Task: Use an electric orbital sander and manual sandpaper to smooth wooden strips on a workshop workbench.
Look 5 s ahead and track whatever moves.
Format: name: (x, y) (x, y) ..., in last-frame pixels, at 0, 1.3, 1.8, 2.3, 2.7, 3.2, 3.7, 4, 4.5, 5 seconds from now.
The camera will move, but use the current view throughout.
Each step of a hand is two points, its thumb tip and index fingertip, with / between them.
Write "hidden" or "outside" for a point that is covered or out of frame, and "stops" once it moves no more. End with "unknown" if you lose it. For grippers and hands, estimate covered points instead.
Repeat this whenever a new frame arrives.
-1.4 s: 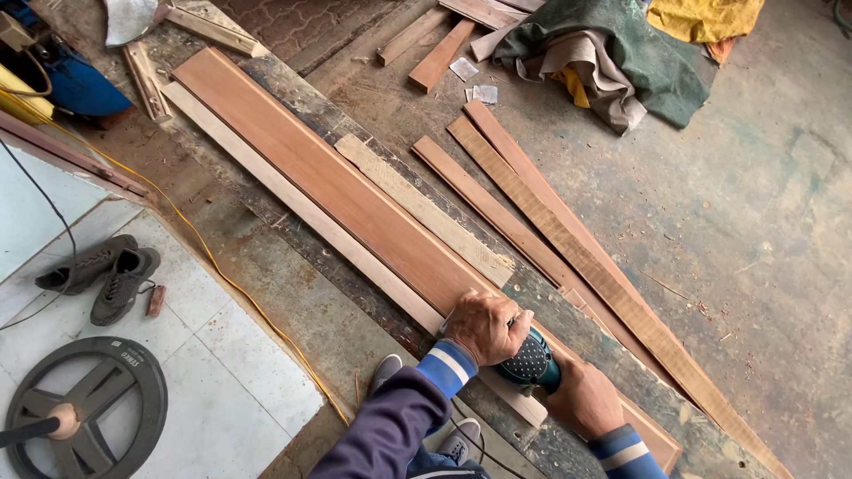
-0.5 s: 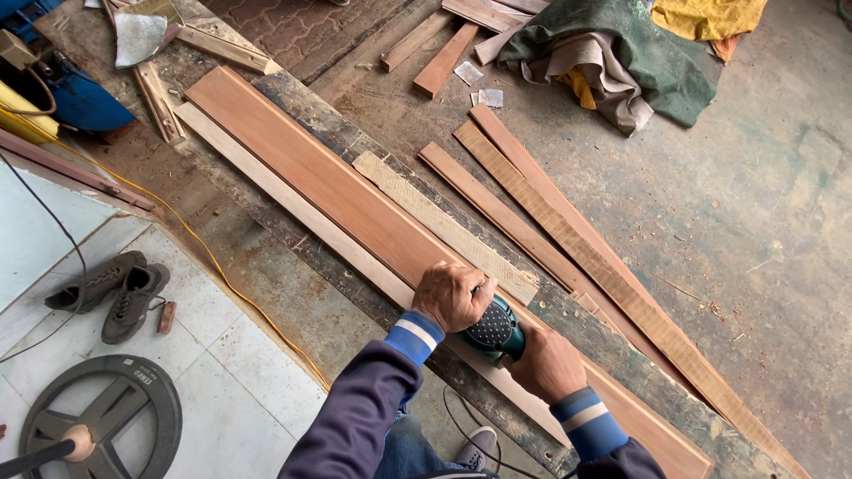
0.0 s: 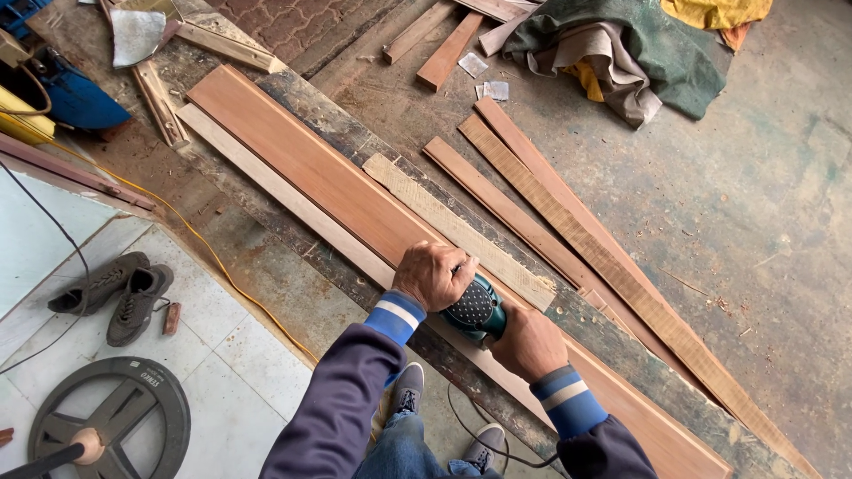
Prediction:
teal electric orbital sander: (470, 305) (467, 293) (574, 365) (698, 444) outside (726, 464) (661, 418) (639, 398) (593, 362) (523, 314)
left hand: (476, 259)/(460, 268) (472, 247)/(463, 253) (591, 318)/(566, 323) (727, 401)/(689, 406) (803, 463)/(759, 458) (760, 421)/(724, 423) (686, 376)/(657, 380) (663, 355)/(635, 361) (613, 309)/(585, 320) (535, 260)/(514, 274)
right hand: (490, 337)/(499, 321) (484, 328)/(495, 311) (584, 400)/(589, 362) outside/(705, 459) outside outside/(735, 474) (665, 455)/(671, 427) (645, 438)/(652, 403) (595, 397)/(608, 377) (530, 352)/(542, 332)

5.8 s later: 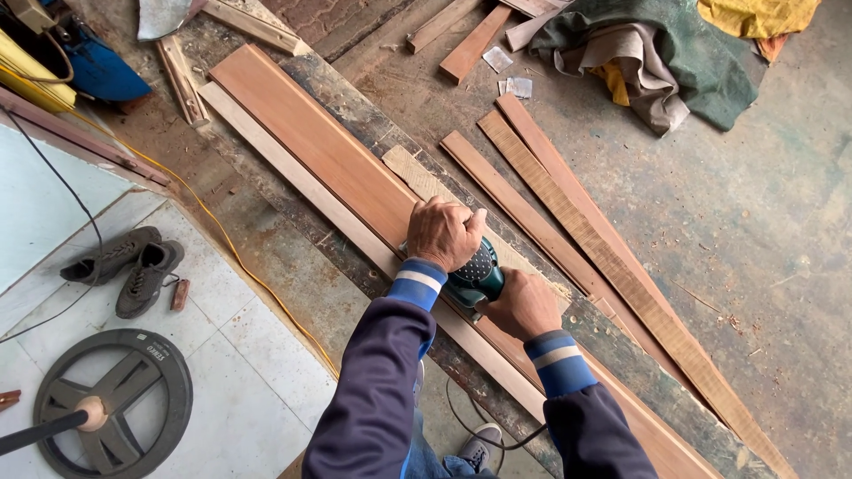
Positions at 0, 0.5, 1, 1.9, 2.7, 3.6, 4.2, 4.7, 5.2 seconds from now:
teal electric orbital sander: (470, 267) (503, 318) (583, 402) outside outside outside (592, 413) (523, 339) (484, 322)
left hand: (483, 208)/(465, 228) (511, 261)/(496, 276) (601, 348)/(573, 360) outside outside (692, 455)/(657, 448) (614, 377)/(586, 376) (538, 297)/(521, 304) (498, 284)/(485, 288)
right hand: (481, 305)/(495, 291) (506, 353)/(523, 332) (588, 438)/(600, 406) outside outside outside (600, 451)/(611, 427) (535, 374)/(548, 355) (510, 359)/(511, 350)

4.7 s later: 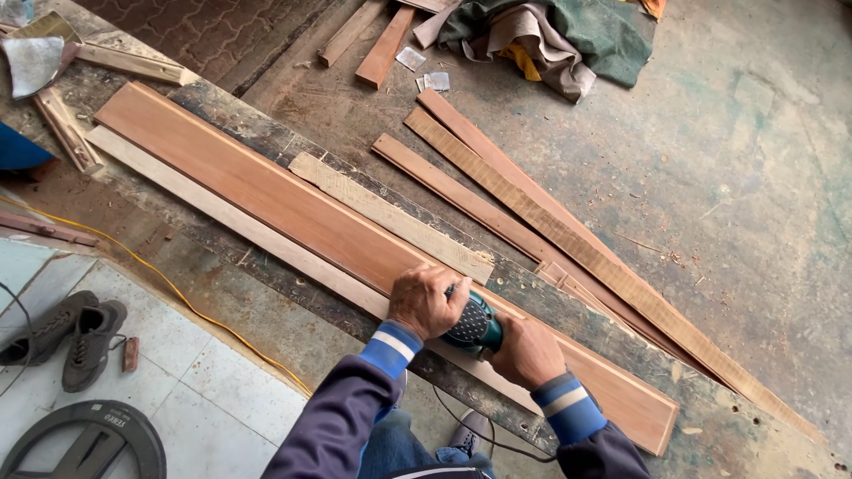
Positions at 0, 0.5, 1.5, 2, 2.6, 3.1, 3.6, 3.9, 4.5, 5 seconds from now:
teal electric orbital sander: (465, 321) (424, 314) (657, 412) (750, 457) (697, 418) (734, 456) (694, 449) (630, 405) (534, 356) (556, 383)
left hand: (466, 278)/(455, 288) (426, 274)/(416, 281) (677, 369)/(645, 379) (779, 422)/(736, 421) (714, 383)/(676, 390) (750, 420)/(708, 425) (715, 415)/(677, 417) (642, 367)/(610, 376) (537, 318)/(515, 327) (560, 347)/(542, 350)
right hand: (485, 351)/(494, 330) (458, 343)/(458, 334) (677, 445)/(672, 424) outside/(755, 467) (713, 456)/(713, 430) outside/(736, 455) outside/(709, 456) (648, 438)/(646, 412) (557, 389)/(556, 361) (577, 415)/(579, 388)

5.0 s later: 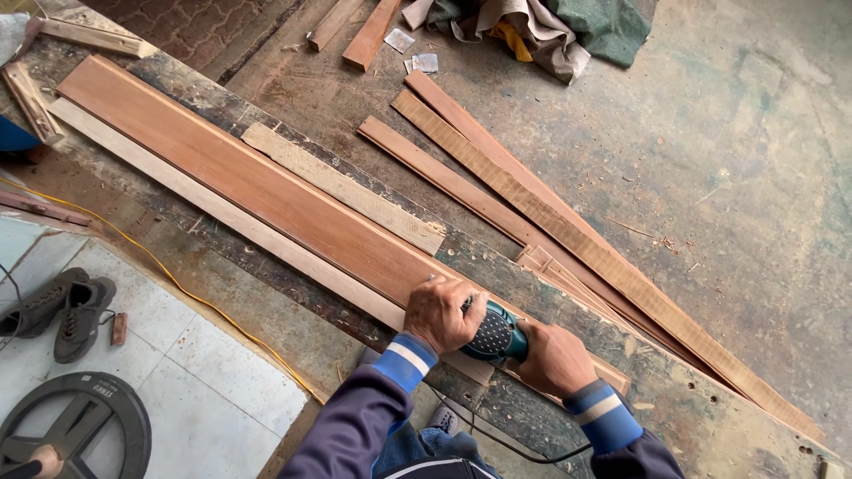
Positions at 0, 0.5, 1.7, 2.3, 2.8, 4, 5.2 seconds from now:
teal electric orbital sander: (486, 331) (588, 374) (540, 327) (425, 271) (346, 244) (259, 181) (370, 250)
left hand: (483, 293)/(471, 299) (597, 340)/(569, 344) (546, 289)/(521, 298) (418, 229)/(410, 236) (339, 203)/(336, 210) (247, 141)/(243, 152) (366, 203)/(356, 211)
right hand: (508, 364)/(514, 339) (597, 414)/(609, 387) (560, 362)/(566, 339) (446, 303)/(455, 282) (373, 275)/(385, 259) (286, 215)/(294, 201) (382, 291)/(401, 272)

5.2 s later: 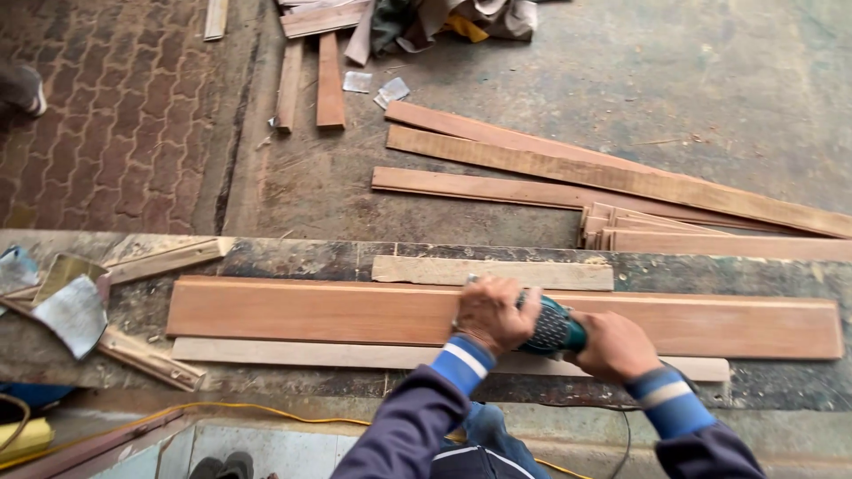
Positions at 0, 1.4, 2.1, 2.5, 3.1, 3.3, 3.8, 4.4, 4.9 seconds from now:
teal electric orbital sander: (543, 326) (464, 342) (448, 340) (345, 326) (200, 288) (170, 277) (220, 275) (404, 292) (542, 313)
left hand: (535, 289)/(518, 299) (448, 308)/(438, 320) (431, 306)/(420, 322) (321, 292)/(320, 300) (162, 255)/(166, 268) (128, 241)/(136, 255) (178, 241)/(188, 252) (377, 257)/(373, 272) (525, 280)/(512, 288)
right hand: (567, 356)/(567, 327) (496, 365)/(496, 340) (476, 365)/(484, 341) (383, 346)/(391, 327) (251, 299)/(259, 285) (226, 290)/(232, 276) (266, 291)/(272, 271) (435, 316)/(439, 292) (563, 342)/(569, 317)

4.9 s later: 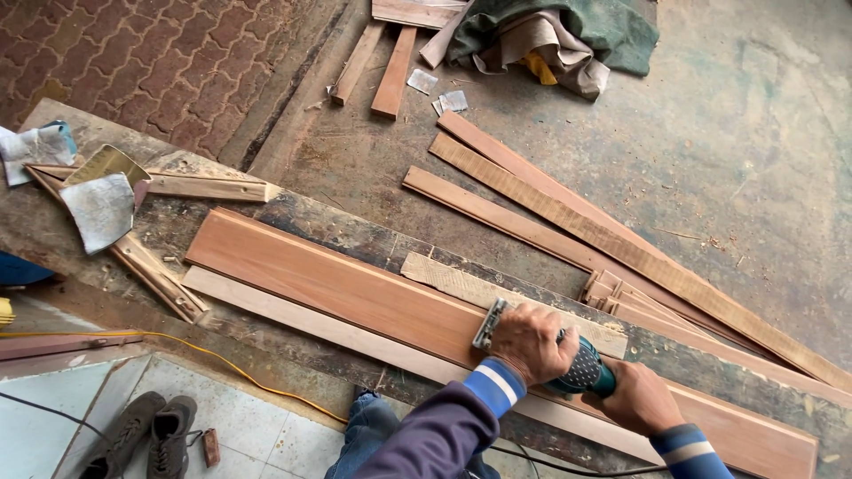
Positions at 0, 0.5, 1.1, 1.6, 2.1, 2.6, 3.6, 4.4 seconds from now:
teal electric orbital sander: (574, 365) (516, 350) (363, 296) (250, 249) (227, 251) (350, 308) (600, 382) (507, 349)
left hand: (573, 328)/(554, 331) (511, 311)/(495, 322) (351, 256)/(341, 267) (227, 205)/(222, 222) (196, 207)/(199, 225) (326, 270)/(323, 285) (598, 348)/(576, 353) (496, 314)/(483, 315)
right hand: (583, 398)/(593, 376) (531, 383)/(538, 357) (391, 325)/(397, 303) (290, 278)/(302, 260) (270, 276)/(281, 260) (371, 336)/(387, 311) (607, 411)/(612, 376) (525, 379)/(529, 344)

